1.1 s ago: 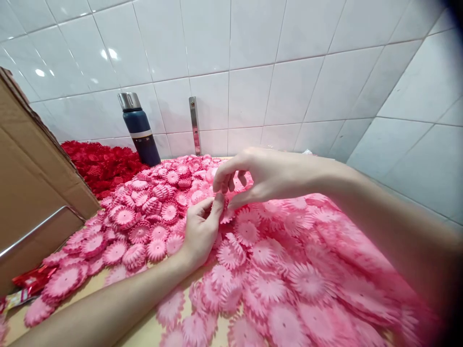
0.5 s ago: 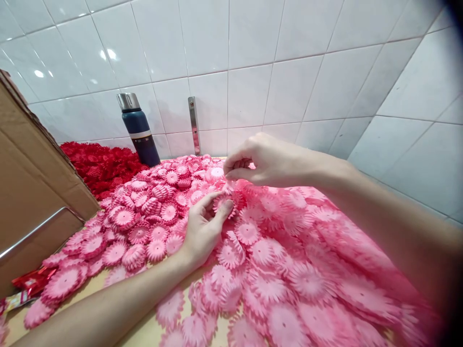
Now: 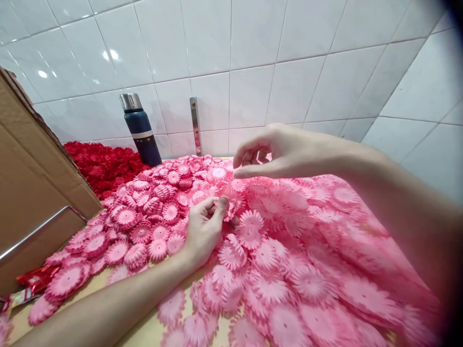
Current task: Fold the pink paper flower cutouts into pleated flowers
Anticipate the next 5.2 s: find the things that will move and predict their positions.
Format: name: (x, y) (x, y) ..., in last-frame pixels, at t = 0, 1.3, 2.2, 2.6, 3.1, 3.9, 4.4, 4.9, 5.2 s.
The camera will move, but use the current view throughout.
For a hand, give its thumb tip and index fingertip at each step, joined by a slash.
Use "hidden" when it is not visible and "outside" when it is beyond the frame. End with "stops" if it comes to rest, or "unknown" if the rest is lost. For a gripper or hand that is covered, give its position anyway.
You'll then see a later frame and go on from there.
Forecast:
stack of pink paper flower cutouts: (229, 206) (226, 205) (231, 203) (229, 205) (230, 206) (238, 206) (239, 207) (240, 202) (238, 200)
left hand: (230, 197)/(227, 219) (234, 204)/(241, 207) (234, 201)/(232, 205) (232, 200)/(227, 217) (232, 199)/(231, 209) (239, 203)/(238, 211) (240, 205)/(238, 208) (245, 212)/(242, 194) (241, 207)/(233, 189)
right hand: (239, 177)/(240, 178) (233, 198)/(227, 206) (252, 134)/(262, 137) (224, 151)/(234, 156) (233, 210)/(233, 197) (240, 207)/(241, 198) (241, 206)/(236, 203) (244, 199)/(241, 200) (256, 186)/(256, 189)

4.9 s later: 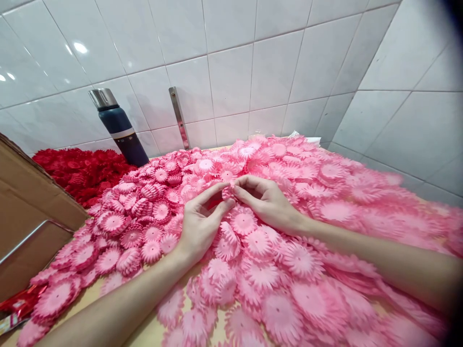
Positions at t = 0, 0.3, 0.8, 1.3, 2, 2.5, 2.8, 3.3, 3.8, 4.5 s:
stack of pink paper flower cutouts: (229, 193) (226, 192) (231, 191) (232, 192) (231, 192) (228, 194) (226, 197) (216, 192) (220, 194) (228, 199)
left hand: (235, 202)/(230, 184) (230, 198)/(221, 181) (235, 202)/(229, 185) (235, 204)/(232, 185) (235, 202)/(231, 184) (223, 191)/(228, 195) (222, 189)/(223, 179) (213, 185)/(221, 196) (213, 189)/(219, 192) (228, 194)/(233, 190)
right hand: (232, 189)/(230, 191) (243, 175)/(244, 177) (233, 193)/(231, 199) (235, 193)/(231, 197) (234, 191)/(232, 197) (231, 200)/(230, 201) (229, 202)/(227, 205) (238, 190)/(234, 163) (240, 185)/(233, 180) (227, 208)/(229, 202)

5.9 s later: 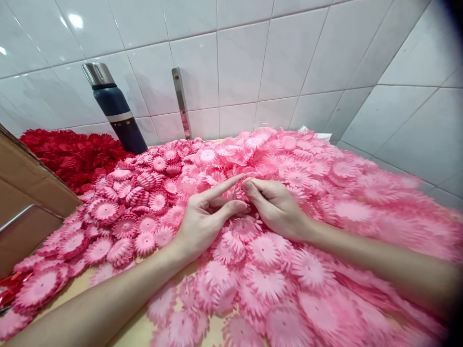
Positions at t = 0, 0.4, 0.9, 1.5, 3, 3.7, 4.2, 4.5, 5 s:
left hand: (246, 203)/(242, 174) (239, 200)/(236, 178) (234, 192)/(229, 173) (242, 200)/(237, 176) (240, 201)/(236, 180) (238, 201)/(231, 174) (235, 201)/(230, 177) (236, 202)/(231, 178) (237, 202)/(233, 182)
right hand: (241, 185)/(253, 208) (236, 188)/(238, 191) (247, 172)/(246, 185) (235, 192)/(229, 188) (238, 186)/(248, 204) (234, 191)/(249, 205) (235, 189)/(237, 197) (235, 190)/(236, 194) (238, 187)/(234, 191)

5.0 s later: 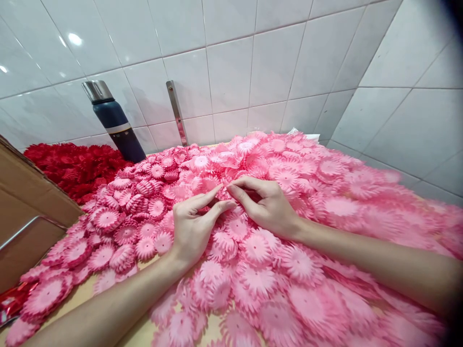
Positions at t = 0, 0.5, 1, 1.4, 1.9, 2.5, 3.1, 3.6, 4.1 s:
left hand: (230, 204)/(226, 186) (228, 200)/(222, 185) (232, 206)/(224, 180) (231, 207)/(226, 185) (234, 208)/(230, 186) (231, 206)/(230, 188) (233, 205)/(230, 199) (228, 204)/(225, 185) (231, 207)/(229, 184)
right hand: (230, 190)/(227, 194) (241, 172)/(240, 181) (226, 199)/(226, 186) (225, 199)/(226, 201) (228, 194)/(237, 207) (226, 196)/(226, 197) (233, 190)/(230, 193) (241, 171)/(242, 175) (226, 201)/(226, 192)

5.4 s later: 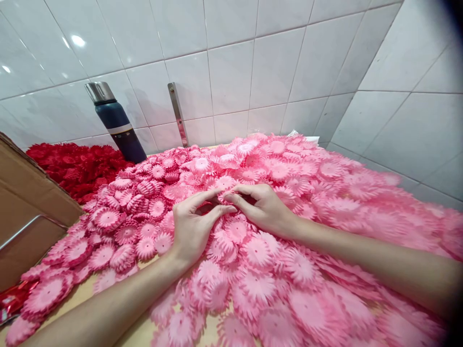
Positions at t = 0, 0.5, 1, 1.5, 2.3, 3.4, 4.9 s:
left hand: (231, 208)/(226, 193) (235, 209)/(230, 196) (237, 205)/(229, 198) (236, 207)/(226, 190) (235, 210)/(231, 189) (236, 206)/(232, 191) (224, 197)/(226, 187)
right hand: (225, 196)/(234, 210) (229, 196)/(230, 203) (229, 191)/(237, 201) (239, 176)/(240, 178) (229, 195)/(229, 205) (229, 192)/(231, 199) (229, 195)/(226, 184)

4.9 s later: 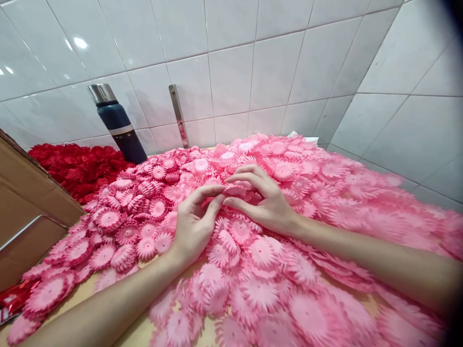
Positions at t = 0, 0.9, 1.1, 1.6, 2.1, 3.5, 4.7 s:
left hand: (224, 198)/(226, 188) (228, 202)/(231, 193) (233, 208)/(232, 188) (233, 207)/(233, 189) (236, 207)/(232, 193) (228, 202)/(226, 184) (235, 208)/(231, 190)
right hand: (229, 196)/(226, 184) (234, 191)/(243, 203) (235, 190)/(249, 206) (229, 196)/(236, 204) (232, 195)/(235, 200) (229, 192)/(230, 190) (229, 197)/(241, 211)

